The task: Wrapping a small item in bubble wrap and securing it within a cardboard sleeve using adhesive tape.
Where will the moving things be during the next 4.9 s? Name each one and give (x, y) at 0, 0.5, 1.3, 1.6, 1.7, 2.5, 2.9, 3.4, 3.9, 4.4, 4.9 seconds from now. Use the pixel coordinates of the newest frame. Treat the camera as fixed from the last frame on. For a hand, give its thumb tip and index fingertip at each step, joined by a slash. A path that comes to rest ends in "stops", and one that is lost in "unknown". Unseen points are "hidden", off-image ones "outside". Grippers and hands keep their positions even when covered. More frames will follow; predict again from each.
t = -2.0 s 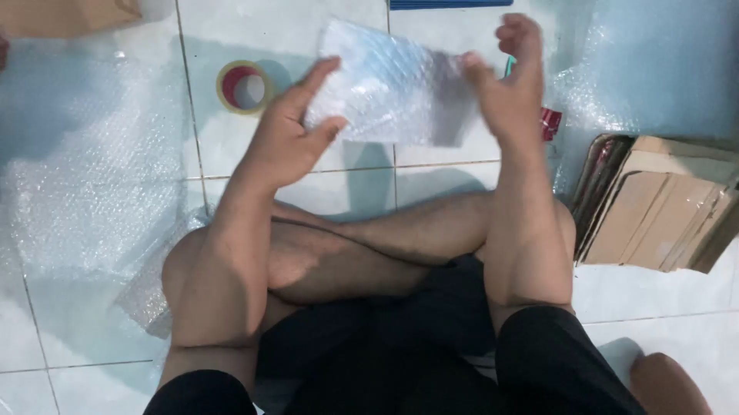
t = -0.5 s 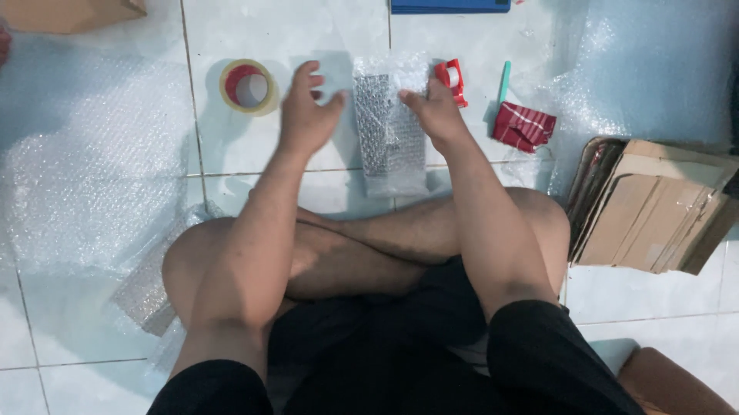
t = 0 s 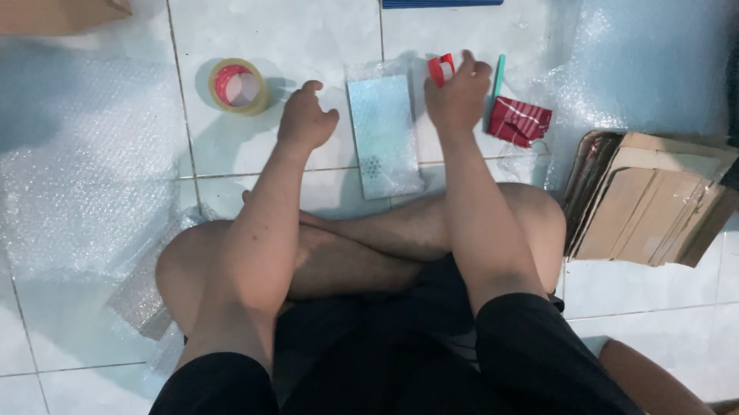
bubble-wrapped flat blue item: (383, 134) (383, 134) (383, 134) (383, 134) (383, 134) (383, 134) (383, 134) (383, 134) (391, 137) (387, 113) (420, 120)
red tape dispenser: (441, 70) (389, 86) (377, 82) (367, 72) (367, 72) (377, 71) (387, 75) (392, 87) (462, 79) (478, 64) (478, 64)
left hand: (329, 115)/(318, 88) (393, 131)/(372, 54) (382, 118)/(369, 54) (372, 112)/(345, 34) (372, 112)/(345, 34) (376, 118)/(344, 35) (378, 117)/(344, 44) (375, 128)/(350, 53) (372, 144)/(336, 107) (369, 93)/(363, 98) (380, 133)/(377, 95)
right hand: (433, 79)/(467, 52) (383, 115)/(398, 79) (397, 107)/(383, 105) (385, 114)/(386, 129) (385, 115)/(385, 129) (380, 119)/(386, 134) (384, 122)/(386, 127) (372, 141)/(415, 65) (441, 101)/(476, 56) (403, 120)/(439, 55) (409, 113)/(454, 31)

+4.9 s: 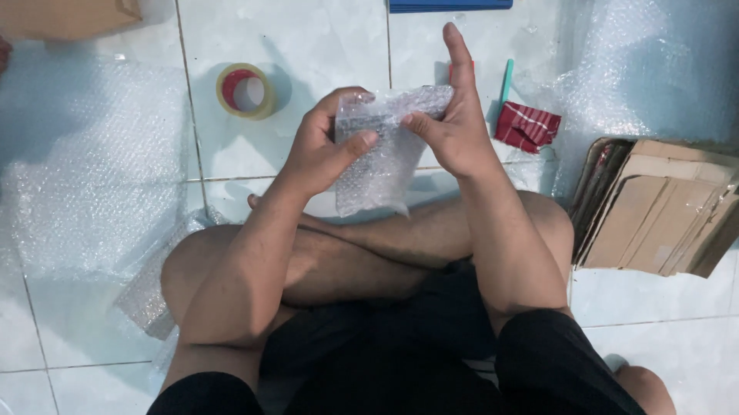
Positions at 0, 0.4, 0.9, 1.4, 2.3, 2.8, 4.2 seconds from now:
bubble-wrapped flat blue item: (385, 148) (382, 144) (378, 155) (373, 161) (386, 155) (393, 187) (361, 138)
left hand: (371, 141)/(368, 100) (389, 136)/(380, 110) (373, 129)/(368, 114) (348, 143)/(351, 132) (338, 141)/(339, 159) (358, 181)/(394, 144) (340, 173)/(372, 119)
right hand: (402, 118)/(447, 34) (395, 119)/(454, 35) (400, 119)/(464, 40) (405, 133)/(454, 67) (404, 135)/(490, 37) (400, 150)/(456, 39) (384, 163)/(380, 155)

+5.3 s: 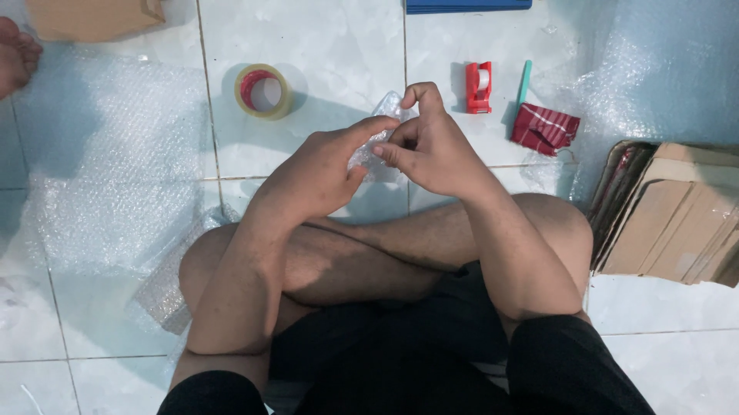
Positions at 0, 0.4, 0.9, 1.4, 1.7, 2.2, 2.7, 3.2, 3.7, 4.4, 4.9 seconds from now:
bubble-wrapped flat blue item: (385, 136) (378, 137) (375, 141) (376, 136) (391, 135) (391, 98) (404, 108) (362, 83) (347, 54) (320, 69) (302, 83)
left hand: (355, 179)/(391, 120) (357, 179)/(389, 120) (357, 179)/(390, 123) (348, 181)/(373, 124) (348, 194)/(381, 138) (301, 180)/(254, 76) (292, 110)/(314, 106) (316, 121)/(288, 103) (339, 129)/(346, 121) (337, 149)/(344, 121) (623, 221)/(640, 204)
right hand: (378, 149)/(404, 105) (376, 148)/(405, 111) (368, 149)/(407, 108) (357, 152)/(410, 79) (369, 159)/(433, 76) (485, 159)/(461, 129) (450, 157)/(457, 135) (449, 179)/(461, 137) (435, 175)/(434, 156) (544, 140)/(553, 126) (689, 257)/(676, 265)

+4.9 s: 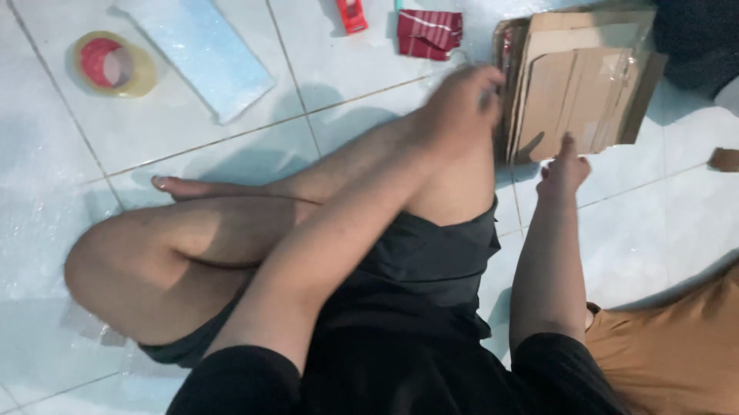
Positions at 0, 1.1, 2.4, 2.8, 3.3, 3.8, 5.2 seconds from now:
bubble-wrapped flat blue item: (196, 52) (196, 52) (196, 52) (196, 52) (196, 52) (196, 52) (263, 96)
cardboard sleeve with blue print: hidden hidden (580, 11) (197, 40) (164, 50) (135, 39) (110, 44)
left hand: (490, 100)/(500, 79) (508, 149)/(514, 128) (404, 93)/(406, 36) (147, 89)/(143, 61) (140, 80)/(150, 63) (90, 63)/(95, 54) (56, 71)/(55, 58)
right hand: (573, 135)/(568, 147) (620, 151)/(637, 152) (707, 71)/(736, 51) (327, 39)/(328, 17) (233, 122)/(234, 83) (238, 108)/(261, 73) (228, 104)/(226, 99)

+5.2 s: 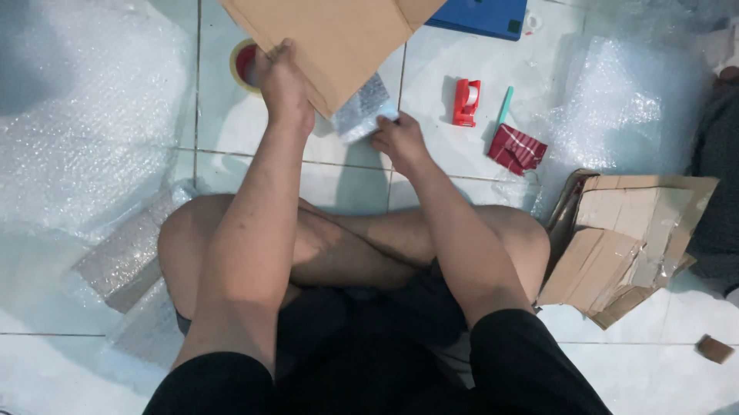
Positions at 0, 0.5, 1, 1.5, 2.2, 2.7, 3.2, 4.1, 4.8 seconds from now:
bubble-wrapped flat blue item: (361, 107) (524, 49) (338, 73) (377, 91) (369, 109) (363, 109) (375, 106) (392, 99) (364, 96)
cardboard sleeve with blue print: (335, 40) (339, 45) (384, 55) (431, 83) (431, 84) (429, 95) (429, 94) (453, 94) (410, 88)
left hand: (286, 45)/(284, 33) (289, 54)/(291, 43) (287, 58)/(306, 59) (357, 92)/(357, 85) (376, 96)/(363, 89) (370, 106)/(362, 91) (402, 112)/(379, 91) (389, 96)/(361, 65) (367, 97)/(372, 62)
right hand: (383, 118)/(379, 111) (527, 93)/(538, 78) (381, 139)/(376, 125) (421, 123)/(460, 82) (429, 120)/(448, 85) (435, 114)/(443, 90) (429, 117)/(432, 101) (497, 83)/(448, 88) (456, 86)/(442, 65)

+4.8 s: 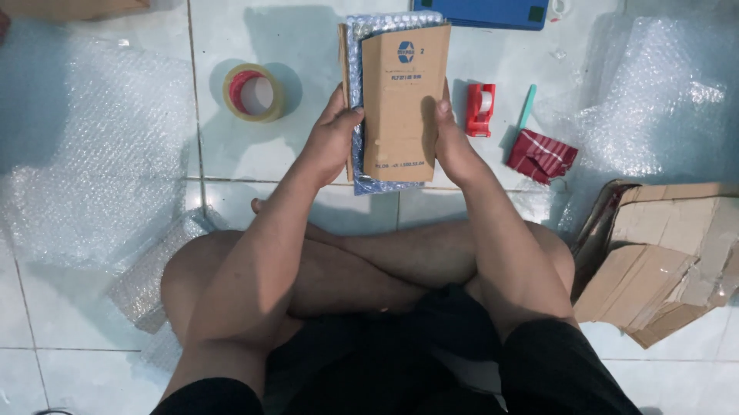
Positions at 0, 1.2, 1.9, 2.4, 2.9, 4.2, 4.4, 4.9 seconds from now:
bubble-wrapped flat blue item: (369, 104) (408, 30) (438, 53) (367, 163) (353, 119) (342, 102) (326, 101) (357, 123)
cardboard sleeve with blue print: (401, 104) (401, 107) (405, 119) (429, 94) (440, 81) (431, 76) (420, 67) (407, 116)
left hand: (356, 118)/(360, 79) (372, 136)/(376, 119) (370, 128)/(377, 133) (360, 125)/(368, 78) (354, 114)/(368, 96) (376, 122)/(379, 114) (362, 120)/(358, 107) (359, 135)/(366, 120)
right hand: (444, 102)/(435, 76) (425, 122)/(428, 99) (435, 137)/(435, 102) (480, 88)/(470, 71) (495, 83)/(477, 63) (489, 83)/(470, 65) (478, 87)/(496, 56) (410, 143)/(420, 95)

